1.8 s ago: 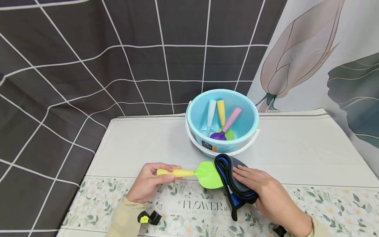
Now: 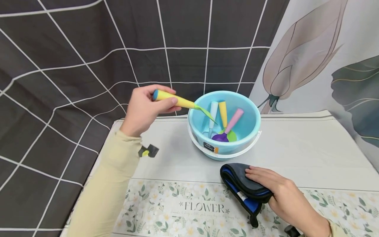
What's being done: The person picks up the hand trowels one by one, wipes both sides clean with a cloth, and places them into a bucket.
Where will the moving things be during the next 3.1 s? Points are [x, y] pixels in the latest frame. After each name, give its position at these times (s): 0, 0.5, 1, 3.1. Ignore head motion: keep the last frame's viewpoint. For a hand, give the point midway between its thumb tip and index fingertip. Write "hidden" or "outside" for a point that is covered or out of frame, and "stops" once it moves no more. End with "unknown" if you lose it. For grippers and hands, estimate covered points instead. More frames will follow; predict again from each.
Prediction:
green trowel with yellow handle: [189, 105] [201, 111] [206, 119] [208, 124]
gray and blue cloth: [245, 188] [243, 188] [249, 187] [298, 162]
left hand: [178, 97] [202, 98] [209, 106] [162, 123]
right hand: [265, 183] [264, 182] [270, 181] [317, 151]

